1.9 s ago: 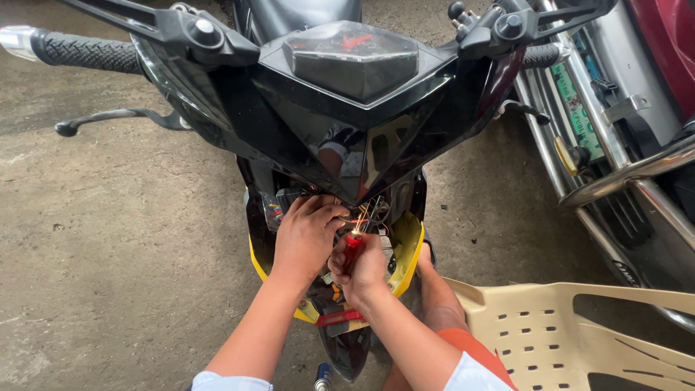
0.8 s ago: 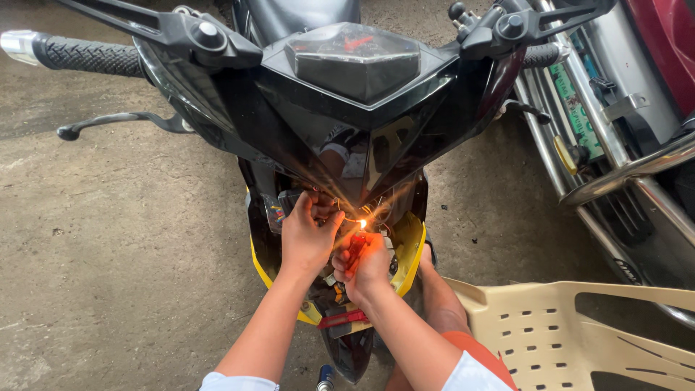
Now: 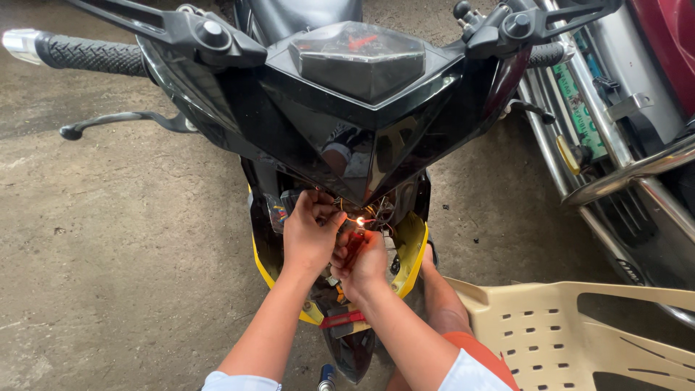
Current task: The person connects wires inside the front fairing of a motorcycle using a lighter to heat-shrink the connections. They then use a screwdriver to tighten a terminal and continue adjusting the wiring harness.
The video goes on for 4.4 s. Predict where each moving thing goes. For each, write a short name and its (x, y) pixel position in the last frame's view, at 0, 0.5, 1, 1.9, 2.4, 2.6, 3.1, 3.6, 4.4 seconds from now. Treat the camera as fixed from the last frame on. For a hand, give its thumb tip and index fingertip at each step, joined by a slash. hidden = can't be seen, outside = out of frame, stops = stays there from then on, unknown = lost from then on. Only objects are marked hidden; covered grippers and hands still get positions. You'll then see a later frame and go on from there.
red lighter: (354, 249) (349, 249) (357, 255) (357, 248) (353, 250) (359, 247) (375, 299) (429, 241) (398, 224)
left hand: (342, 212)/(326, 203) (343, 212)/(326, 202) (343, 212)/(327, 198) (342, 212)/(326, 200) (343, 211)/(326, 198) (343, 211)/(325, 198) (340, 218)/(325, 199) (323, 297)/(312, 287) (364, 264)/(345, 250)
right hand: (361, 230)/(348, 242) (356, 233)/(343, 244) (376, 230)/(350, 249) (363, 229)/(350, 241) (359, 232)/(346, 243) (365, 230)/(353, 239) (392, 266)/(358, 289) (413, 249)/(409, 242) (397, 228)/(376, 217)

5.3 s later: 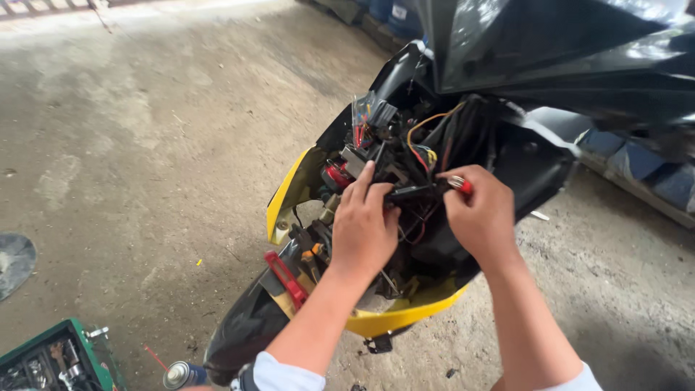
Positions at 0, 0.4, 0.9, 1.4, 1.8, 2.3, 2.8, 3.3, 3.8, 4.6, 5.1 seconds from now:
red lighter: (462, 186) (441, 203) (434, 226) (437, 229) (438, 234) (433, 220) (428, 208) (433, 210) (434, 214) (427, 214) (425, 211)
bundle of colored wires: (424, 155) (403, 176) (395, 200) (398, 198) (399, 203) (398, 205) (398, 198) (399, 199) (401, 201) (396, 203) (395, 201)
left hand: (394, 210)/(388, 186) (389, 181)/(382, 181) (380, 182)/(387, 199) (401, 208)/(401, 208) (398, 207)/(399, 213) (403, 220)/(403, 221) (390, 210)/(394, 182) (395, 208)/(401, 193) (391, 204)/(398, 190) (377, 199)/(385, 196) (377, 197)/(386, 196)
right hand: (453, 190)/(445, 176) (437, 208)/(428, 196) (430, 230)/(420, 217) (434, 236)/(423, 219) (433, 239)/(422, 223) (411, 228)/(412, 216) (409, 216)/(413, 202) (414, 213)/(417, 207) (412, 212)/(419, 210) (407, 216)/(413, 212) (406, 212)/(413, 212)

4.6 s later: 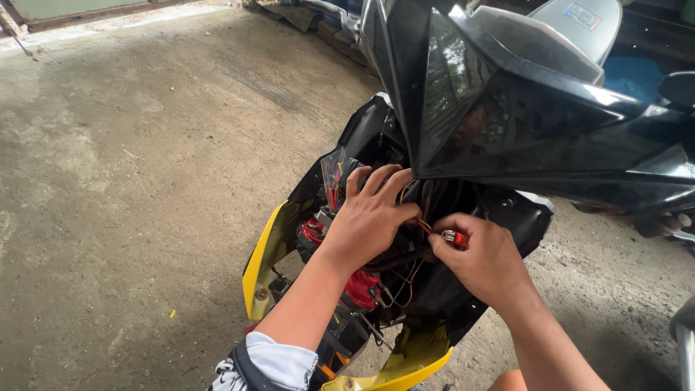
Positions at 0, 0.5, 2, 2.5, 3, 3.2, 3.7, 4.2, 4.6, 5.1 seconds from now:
red lighter: (455, 238) (451, 234) (465, 262) (460, 272) (468, 253) (447, 225) (453, 213) (448, 224) (439, 233) (449, 223)
bundle of colored wires: (422, 224) (421, 222) (422, 227) (422, 226) (422, 227) (416, 222) (418, 218) (421, 222) (419, 217) (418, 210)
left hand: (401, 218)/(410, 216) (401, 216)/(411, 215) (406, 220)/(409, 217) (407, 218)/(407, 219) (405, 220)/(409, 217) (405, 218)/(409, 216) (404, 215)/(408, 211) (405, 216)/(409, 211) (405, 214)/(410, 211) (387, 198)/(398, 178)
right hand: (434, 239)/(438, 234) (431, 234)/(436, 234) (438, 263)/(439, 233) (446, 271)/(441, 230) (440, 245)/(444, 230) (424, 230)/(443, 244) (424, 225)/(431, 237) (433, 238)/(440, 245) (433, 230)/(430, 216) (439, 222)/(439, 211)

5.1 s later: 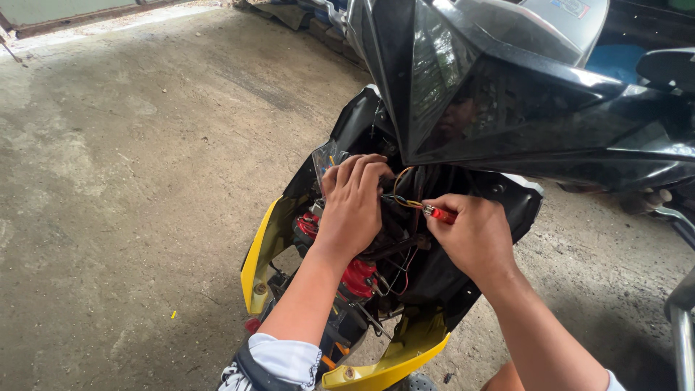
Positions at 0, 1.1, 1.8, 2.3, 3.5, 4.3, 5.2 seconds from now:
red lighter: (440, 214) (438, 210) (441, 213) (444, 211) (440, 210) (433, 216) (450, 252)
bundle of colored wires: (408, 202) (410, 204) (409, 209) (407, 211) (410, 217) (409, 215) (403, 217)
left hand: (378, 191)/(387, 171) (400, 215)/(408, 196) (400, 212)/(403, 203) (389, 207)/(400, 204) (398, 213)/(398, 208) (398, 211)/(399, 204) (393, 203)/(401, 184)
right hand: (430, 213)/(429, 202) (429, 210)/(429, 200) (425, 216)/(430, 215) (419, 220)/(424, 219) (422, 222)/(426, 235) (421, 226)/(439, 233) (438, 261)/(439, 237)

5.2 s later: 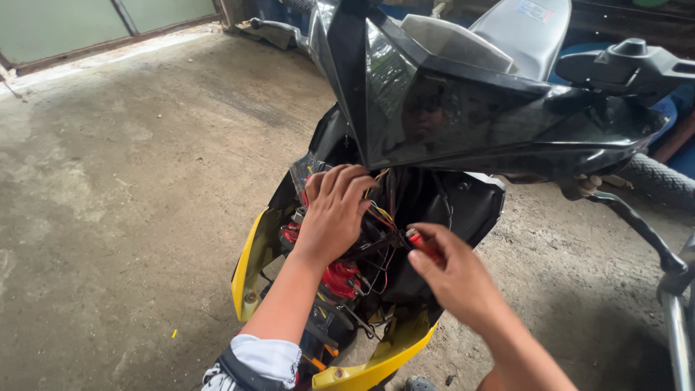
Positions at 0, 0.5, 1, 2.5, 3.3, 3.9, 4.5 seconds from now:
red lighter: (422, 244) (392, 314) (300, 312) (290, 288) stops
left hand: (369, 201)/(375, 182) (315, 312)/(304, 315) (261, 390)/(241, 375) outside outside outside outside
right hand: (413, 255)/(414, 233) (390, 332)/(383, 309) (291, 336)/(289, 315) outside outside outside outside

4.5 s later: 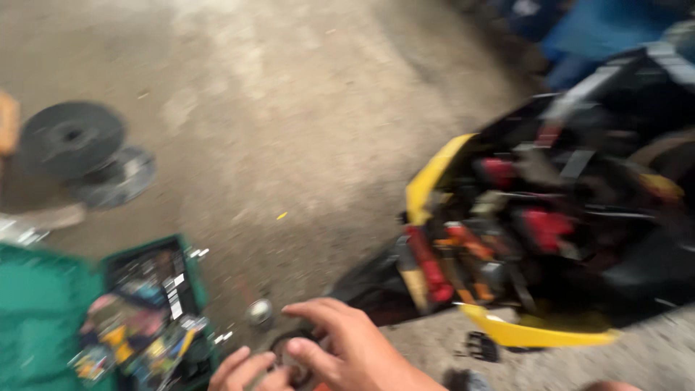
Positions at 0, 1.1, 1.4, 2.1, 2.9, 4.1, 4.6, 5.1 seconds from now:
roll of black electrical tape: (291, 356) hidden outside outside outside outside outside outside
bundle of colored wires: (658, 187) (658, 187) (658, 187) (657, 210) (661, 175) (668, 172) (684, 186) (683, 190)
left hand: (293, 364)/(288, 367) outside outside (682, 250)/(669, 243) (654, 175)/(668, 185) (680, 205)/(694, 217) (693, 165)/outside outside
right hand: (295, 348)/(289, 313) outside outside (683, 293)/outside outside outside outside outside

